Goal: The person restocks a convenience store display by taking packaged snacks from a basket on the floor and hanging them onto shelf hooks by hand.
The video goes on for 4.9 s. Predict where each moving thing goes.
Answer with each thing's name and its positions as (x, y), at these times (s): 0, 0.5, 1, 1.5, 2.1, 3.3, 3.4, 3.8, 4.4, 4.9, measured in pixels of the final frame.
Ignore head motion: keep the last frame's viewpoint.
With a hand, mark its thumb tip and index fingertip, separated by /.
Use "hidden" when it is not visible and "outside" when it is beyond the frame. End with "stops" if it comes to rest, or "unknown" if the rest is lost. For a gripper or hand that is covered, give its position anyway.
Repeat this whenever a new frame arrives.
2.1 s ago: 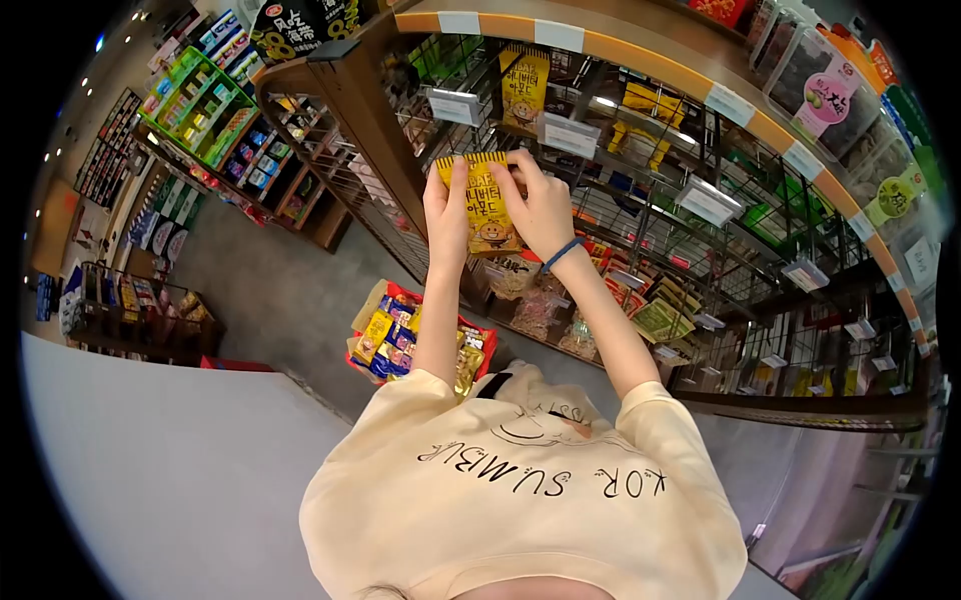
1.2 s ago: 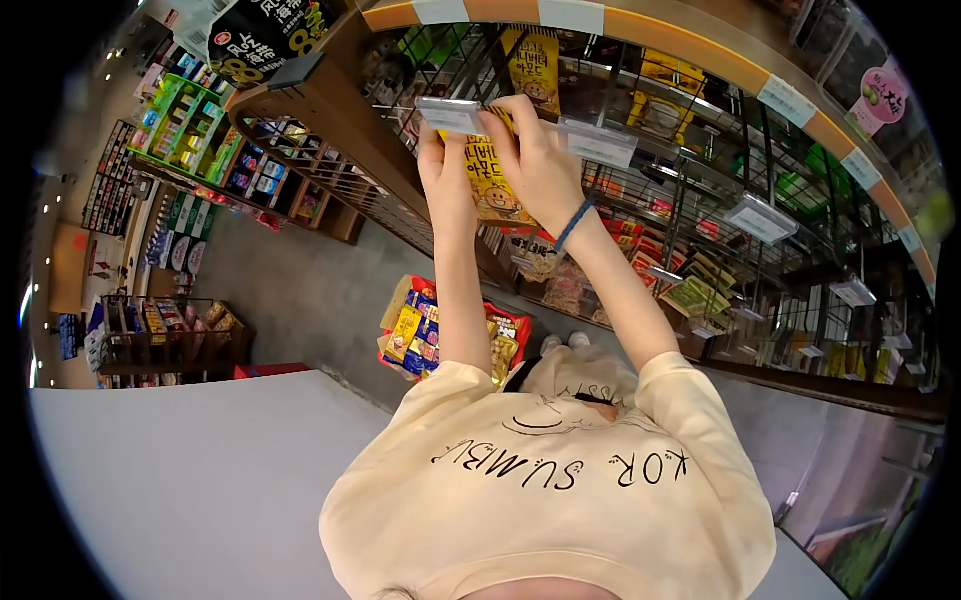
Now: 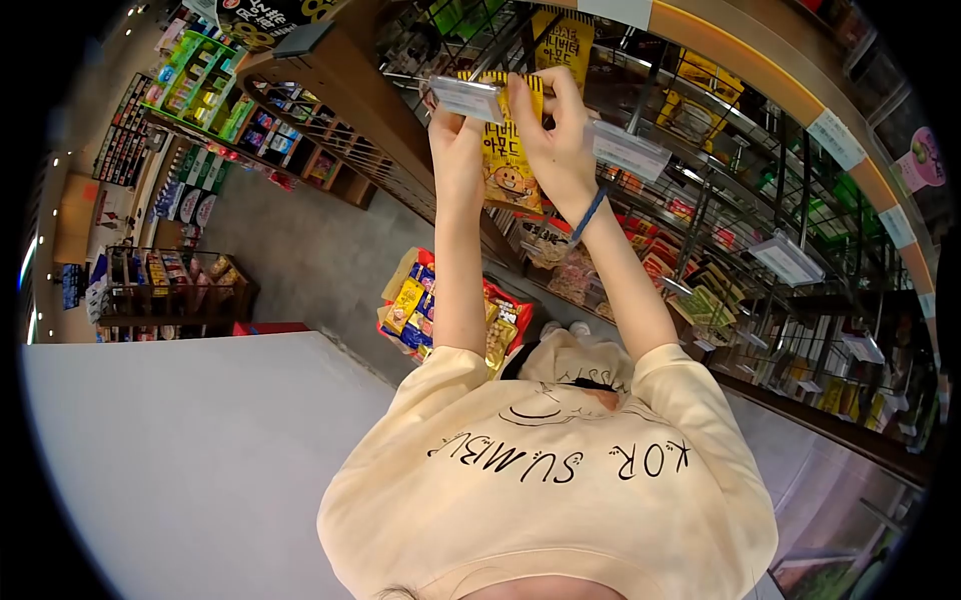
yellow honey butter almond packet: (506, 144) (523, 127) (546, 95) (555, 80) (565, 67) hidden hidden (557, 69) stops
left hand: (482, 94)/(483, 84) (500, 80)/(493, 65) (533, 47)/(534, 40) (542, 32)/(537, 23) (548, 59)/(537, 47) (553, 478)/(560, 458) (561, 492)/(568, 472) (518, 485)/(517, 464) (485, 377)/(473, 359) (452, 296)/(437, 298)
right hand: (513, 86)/(527, 88) (529, 76)/(544, 74) (552, 42)/(574, 37) (564, 27)/(587, 26) (575, 54)/(591, 55) (593, 472)/(600, 462) (583, 474)/(591, 462) (550, 475)/(557, 456) (528, 409)/(534, 389) (478, 301)/(478, 293)

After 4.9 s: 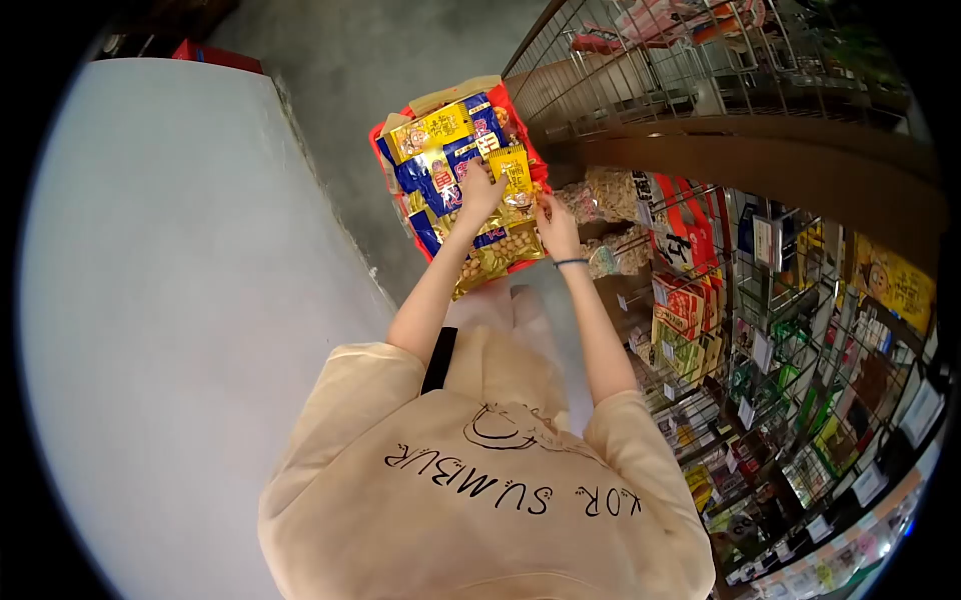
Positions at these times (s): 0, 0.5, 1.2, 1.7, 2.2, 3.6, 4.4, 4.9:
yellow honey butter almond packet: (512, 177) (514, 181) (577, 224) (669, 302) (769, 393) (865, 383) (873, 352) (867, 329)
left hand: (507, 175)/(482, 158) (505, 165)/(486, 156) (568, 198)/(561, 195) (683, 288)/(677, 280) (806, 398)/(804, 388) (910, 379)/(915, 359) (917, 334)/(924, 329) (914, 314)/(917, 304)
right hand: (538, 207)/(541, 196) (526, 176)/(533, 181) (592, 224)/(589, 223) (681, 313)/(682, 307) (775, 392)/(773, 391) (898, 400)/(904, 388) (914, 381)/(917, 366) (912, 355)/(908, 344)

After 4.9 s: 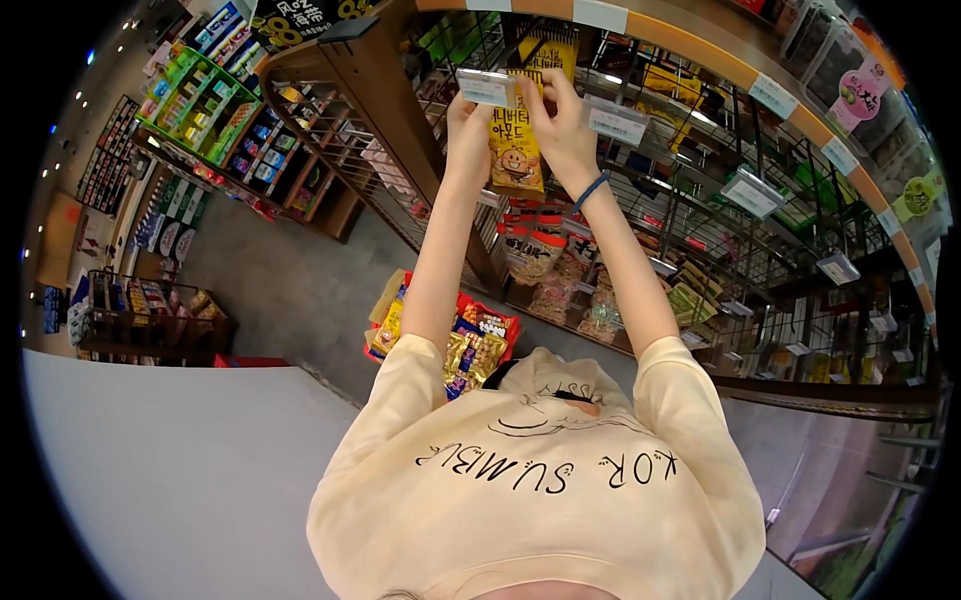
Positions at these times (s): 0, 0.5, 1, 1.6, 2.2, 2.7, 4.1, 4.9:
yellow honey butter almond packet: (514, 136) (523, 108) (533, 89) (538, 90) (542, 74) stops
yellow honey butter almond packet: (389, 325) (389, 325) (389, 325) (389, 325) (389, 325) (389, 325) (393, 317) (412, 327)
left hand: (494, 88)/(500, 81) (518, 63)/(500, 55) (524, 60)/(524, 44) (520, 60)/(524, 41) (475, 205)/(469, 175) (418, 356)/(417, 356) (385, 319)/(382, 320) (401, 329)/(406, 332)
right hand: (518, 87)/(531, 86) (536, 74)/(544, 68) (551, 53)/(555, 51) (551, 51)/(559, 44) (517, 186)/(522, 179) (460, 358)/(460, 351) (398, 315)/(401, 321) (415, 309)/(415, 317)

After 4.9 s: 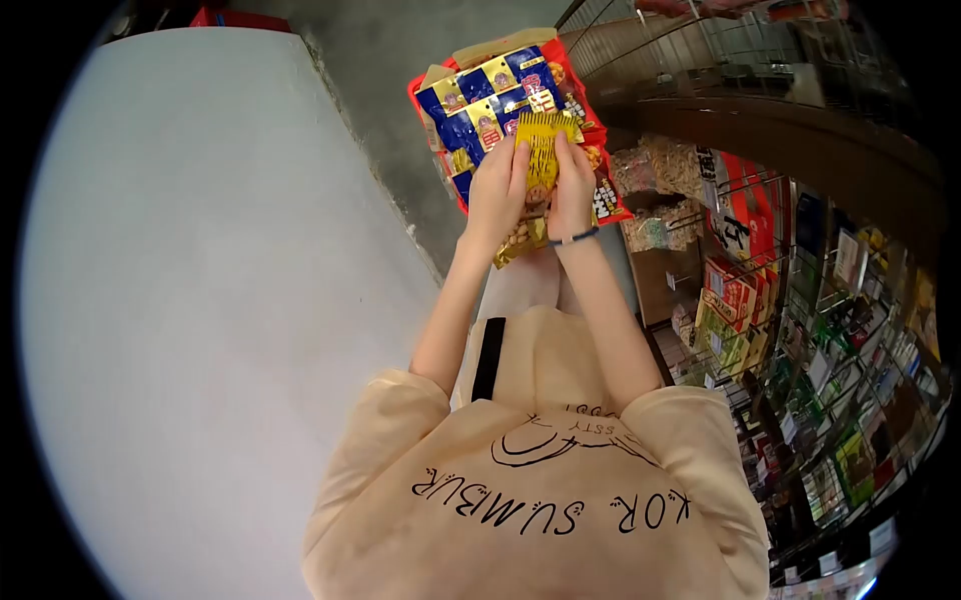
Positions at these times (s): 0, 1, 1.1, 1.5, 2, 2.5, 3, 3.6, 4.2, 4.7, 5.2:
yellow honey butter almond packet: (542, 157) (808, 421) (824, 445) (867, 475) (899, 450) (918, 431) (925, 424) (932, 376) (939, 346) (941, 346) hidden
left hand: (523, 148)/(523, 152) (830, 390)/(819, 361) (854, 418)/(843, 391) (908, 458)/(907, 438) unknown
right hand: (566, 134)/(550, 138) (827, 417)/(820, 400) (839, 440)/(835, 425) (886, 470)/(891, 454) unknown

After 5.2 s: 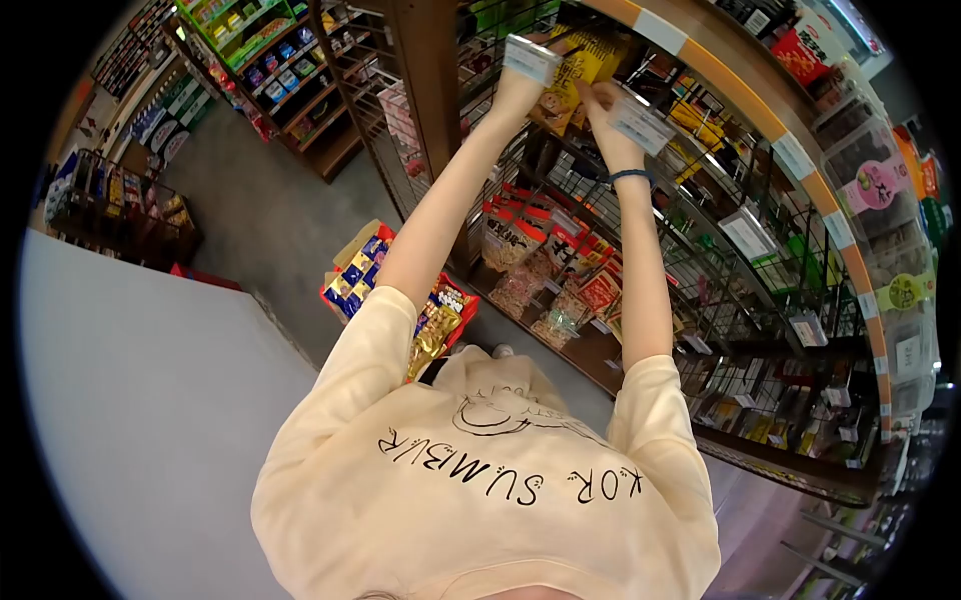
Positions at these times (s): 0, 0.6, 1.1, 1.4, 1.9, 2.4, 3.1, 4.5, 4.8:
blue and gold peanut bag: (383, 304) (383, 304) (383, 304) (383, 304) (383, 304) (382, 306) (388, 303) (454, 296) (500, 278)
left hand: (565, 55)/(550, 44) (443, 278)/(444, 274) (424, 364)/(410, 353) (398, 352)/(385, 346) (372, 315)/(358, 317) (374, 308)/(359, 315) (371, 303)/(365, 312) (430, 272)/(412, 258) (487, 252)/(476, 245)
right hand: (580, 85)/(583, 97) (507, 261)/(512, 275) (503, 353)/(510, 344) (473, 320)/(478, 309) (412, 311)/(414, 296) (397, 305)/(407, 284) (391, 298)/(411, 299) (474, 303)/(489, 301) (512, 299)/(538, 283)

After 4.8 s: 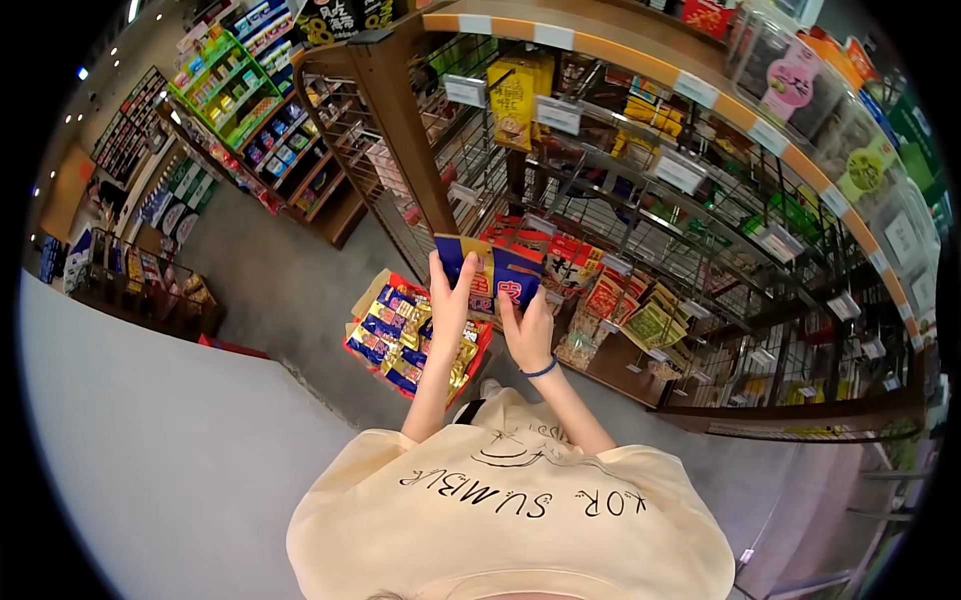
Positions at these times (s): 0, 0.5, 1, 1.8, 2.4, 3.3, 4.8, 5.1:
blue and gold peanut bag: (488, 279) (559, 240) (558, 210) (558, 171) (553, 159) (568, 150) (603, 112) (607, 114)
left hand: (469, 255)/(461, 253) (536, 201)/(497, 180) (542, 165)/(482, 136) (544, 151)/(530, 123) (542, 138)/(535, 115) (561, 131)/(558, 121) (589, 121)/(582, 98) (588, 162)/(586, 139)
right hand: (501, 295)/(523, 279) (568, 258)/(603, 217) (560, 229)/(590, 167) (559, 184)/(587, 124) (550, 175)/(589, 115) (565, 161)/(606, 109) (587, 135)/(614, 89) (592, 150)/(615, 113)

